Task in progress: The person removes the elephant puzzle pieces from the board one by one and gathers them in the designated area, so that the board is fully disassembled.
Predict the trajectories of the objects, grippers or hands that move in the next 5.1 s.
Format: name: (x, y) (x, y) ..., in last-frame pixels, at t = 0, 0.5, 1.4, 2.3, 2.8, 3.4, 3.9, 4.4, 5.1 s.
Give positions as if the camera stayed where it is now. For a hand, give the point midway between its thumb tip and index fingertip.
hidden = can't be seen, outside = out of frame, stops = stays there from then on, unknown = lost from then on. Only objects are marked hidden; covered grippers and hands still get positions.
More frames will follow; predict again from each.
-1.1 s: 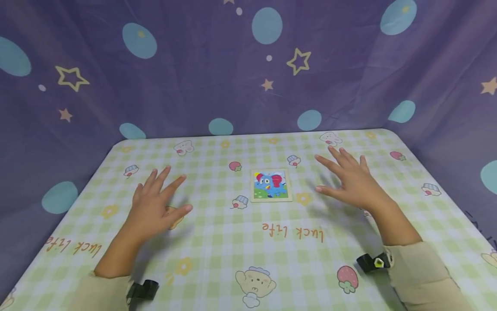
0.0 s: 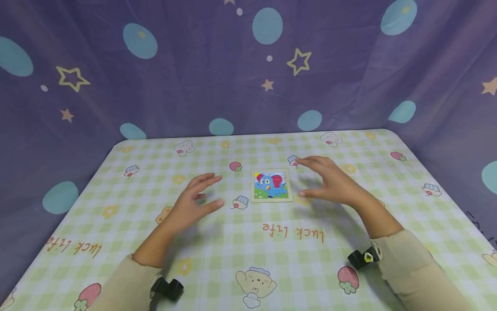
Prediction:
left hand: (216, 190) (232, 191) (249, 184) (263, 185) (267, 183) stops
right hand: (292, 178) (285, 178) (278, 177) (278, 179) (279, 179) (279, 179) (277, 179) (278, 180) (274, 176)

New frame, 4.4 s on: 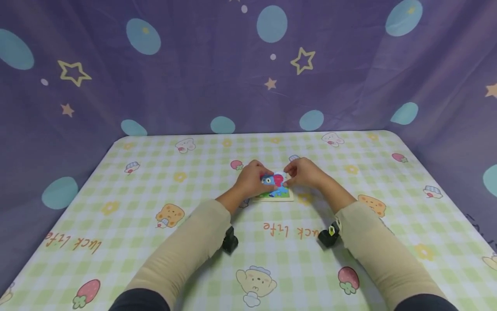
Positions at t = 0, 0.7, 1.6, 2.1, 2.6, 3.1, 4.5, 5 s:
white and red puzzle piece: (282, 175) (281, 174) (295, 170) (308, 165) (325, 160) (339, 161) (346, 162) (346, 163)
right hand: (279, 179) (276, 175) (290, 170) (303, 165) (320, 160) (333, 160) (342, 159) (342, 155)

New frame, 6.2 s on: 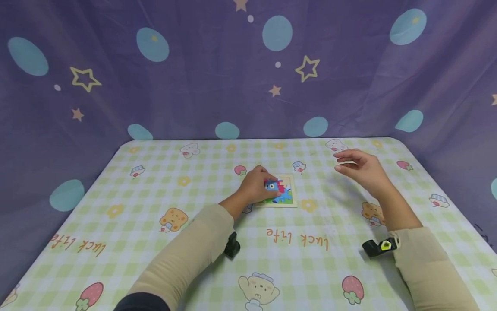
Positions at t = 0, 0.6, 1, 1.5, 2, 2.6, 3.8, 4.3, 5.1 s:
red, blue and white puzzle piece: (286, 189) (286, 189) (286, 189) (286, 189) (286, 189) (286, 188) (286, 185) (293, 184) (307, 182)
right hand: (329, 161) (316, 168) (304, 172) (289, 178) (282, 188) (283, 191) (280, 186) (286, 188) (302, 185)

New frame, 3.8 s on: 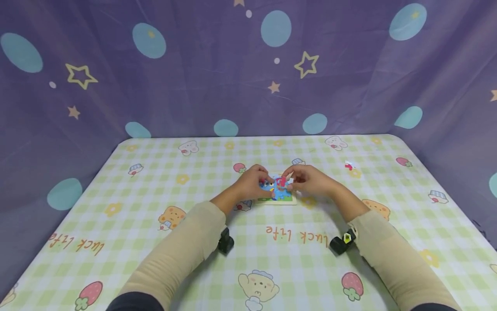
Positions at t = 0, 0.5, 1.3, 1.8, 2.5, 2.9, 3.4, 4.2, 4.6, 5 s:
red, blue and white puzzle piece: (285, 182) (292, 181) (307, 179) (317, 176) (334, 174) (345, 174) (353, 176) (355, 176) stops
right hand: (280, 184) (286, 185) (301, 183) (311, 181) (329, 177) (339, 173) (349, 173) (353, 174) (352, 174) (351, 169)

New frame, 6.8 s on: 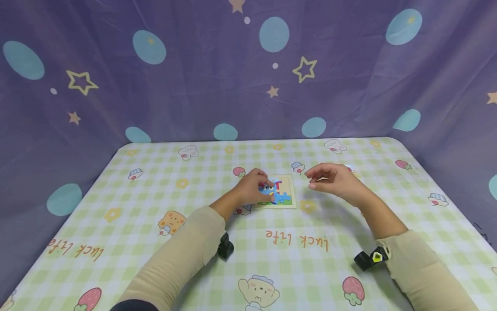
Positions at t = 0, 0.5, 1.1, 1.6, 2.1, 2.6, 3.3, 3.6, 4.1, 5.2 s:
blue and green puzzle piece: (286, 200) (286, 200) (286, 200) (286, 199) (286, 198) (288, 196) (300, 194) (307, 193) (320, 193) (354, 194)
right hand: (302, 181) (290, 188) (280, 196) (279, 199) (280, 199) (283, 194) (296, 190) (303, 190) (317, 189) (350, 189)

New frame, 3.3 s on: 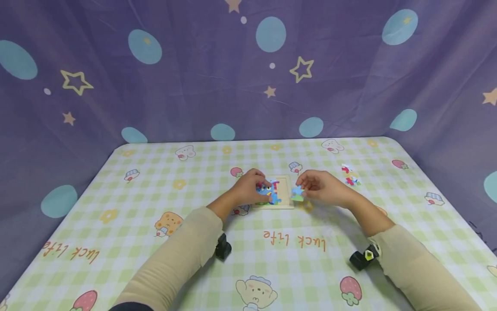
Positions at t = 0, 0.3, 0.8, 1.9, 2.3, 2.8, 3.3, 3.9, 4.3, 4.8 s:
blue and green puzzle piece: (297, 194) (304, 194) (318, 194) (351, 194) (357, 196) (362, 196) stops
right hand: (294, 191) (300, 190) (314, 189) (347, 189) (353, 191) (356, 195) (356, 194) (354, 183) (342, 181) (330, 180)

